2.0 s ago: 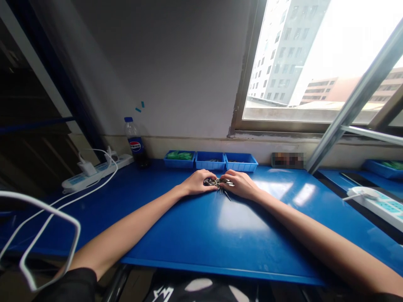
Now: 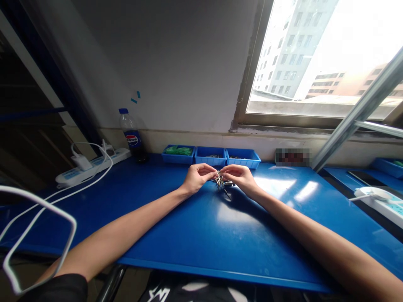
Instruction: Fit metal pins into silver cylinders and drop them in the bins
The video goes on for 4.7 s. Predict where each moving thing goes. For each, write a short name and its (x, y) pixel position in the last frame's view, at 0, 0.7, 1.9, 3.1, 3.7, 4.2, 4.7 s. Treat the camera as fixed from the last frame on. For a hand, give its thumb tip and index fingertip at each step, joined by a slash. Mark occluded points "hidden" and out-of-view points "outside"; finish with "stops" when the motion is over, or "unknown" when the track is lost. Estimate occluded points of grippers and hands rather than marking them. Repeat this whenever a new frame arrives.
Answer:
left hand: (219, 173)/(216, 172) (223, 186)/(229, 185) (221, 187)/(224, 184) (215, 172)/(213, 173) (219, 176)/(216, 174) (215, 185)/(215, 186) (212, 184)/(215, 185)
right hand: (221, 175)/(220, 173) (237, 164)/(236, 159) (230, 166)/(229, 159) (231, 169)/(229, 165) (223, 176)/(222, 173) (233, 164)/(233, 154) (232, 167)/(230, 166)

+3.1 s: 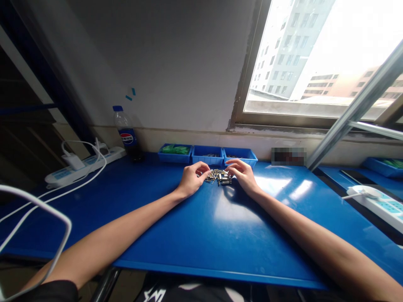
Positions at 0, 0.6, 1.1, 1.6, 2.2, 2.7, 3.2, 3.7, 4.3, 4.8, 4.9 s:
left hand: (212, 171)/(210, 172) (216, 175)/(212, 173) (212, 184)/(211, 185) (209, 183)/(212, 185) (206, 183)/(218, 178) (215, 176)/(211, 172) (215, 176)/(211, 175) (208, 180)/(208, 179) (209, 177)/(213, 178) (206, 177)/(214, 177) (206, 176)/(215, 172)
right hand: (228, 168)/(226, 164) (220, 175)/(218, 173) (229, 163)/(230, 153) (229, 167)/(227, 165) (229, 168)/(227, 166) (222, 174)/(220, 171) (219, 174)/(217, 172) (227, 165)/(227, 158) (223, 169)/(223, 166) stops

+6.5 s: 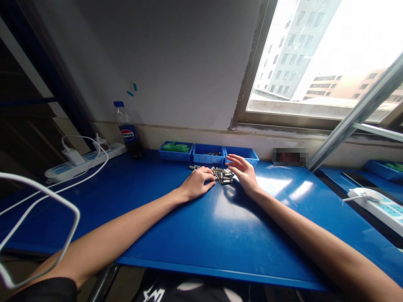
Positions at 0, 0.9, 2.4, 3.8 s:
left hand: (216, 183)/(216, 185) (218, 175)/(212, 171) (202, 151)/(203, 154) (199, 150)/(200, 153)
right hand: (228, 166)/(229, 156) (222, 172)/(218, 168) (216, 153)/(212, 155) (215, 154)/(210, 157)

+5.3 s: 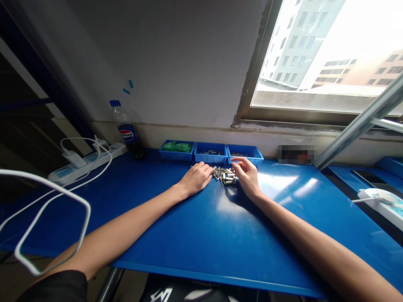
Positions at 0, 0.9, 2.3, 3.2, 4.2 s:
left hand: (212, 177)/(211, 175) (208, 173)/(208, 172) (216, 169)/(213, 166) (206, 170)/(205, 164) (204, 167)/(217, 163)
right hand: (232, 164)/(231, 162) (231, 164)/(229, 163) (218, 167)/(217, 166) (227, 164)/(225, 159) (228, 165)/(226, 160)

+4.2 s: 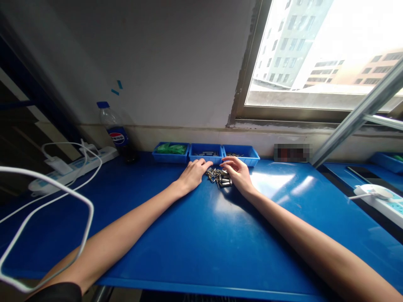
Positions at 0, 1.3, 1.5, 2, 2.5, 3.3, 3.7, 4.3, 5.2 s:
left hand: (200, 169)/(213, 164) (216, 165)/(212, 155) (216, 164)/(210, 158) (206, 170)/(212, 166) (207, 177)/(213, 176) (212, 164)/(214, 162) (214, 170)/(215, 168) (209, 177)/(209, 177) (214, 173)/(212, 170)
right hand: (224, 165)/(222, 161) (219, 166)/(218, 165) (219, 166)/(218, 164) (230, 159)/(231, 152) (225, 169)/(220, 167) (225, 170)/(223, 163) (220, 171)/(218, 169) (230, 162)/(229, 154) (218, 172)/(216, 171)

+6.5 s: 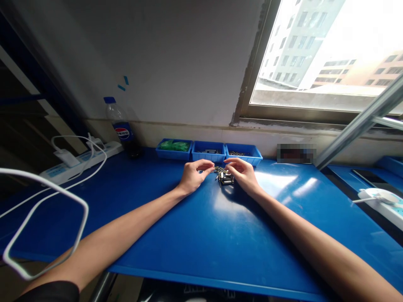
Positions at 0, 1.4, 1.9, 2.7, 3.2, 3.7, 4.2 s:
left hand: (216, 168)/(215, 165) (212, 175)/(215, 174) (216, 169)/(214, 168) (220, 183)/(220, 185) (214, 175)/(219, 173) (215, 168)/(216, 166) (214, 173)/(216, 168)
right hand: (225, 166)/(224, 163) (233, 163)/(232, 156) (221, 169)/(220, 164) (233, 159)/(234, 151) (233, 160)/(232, 155) (224, 168)/(222, 163) (224, 165)/(224, 164)

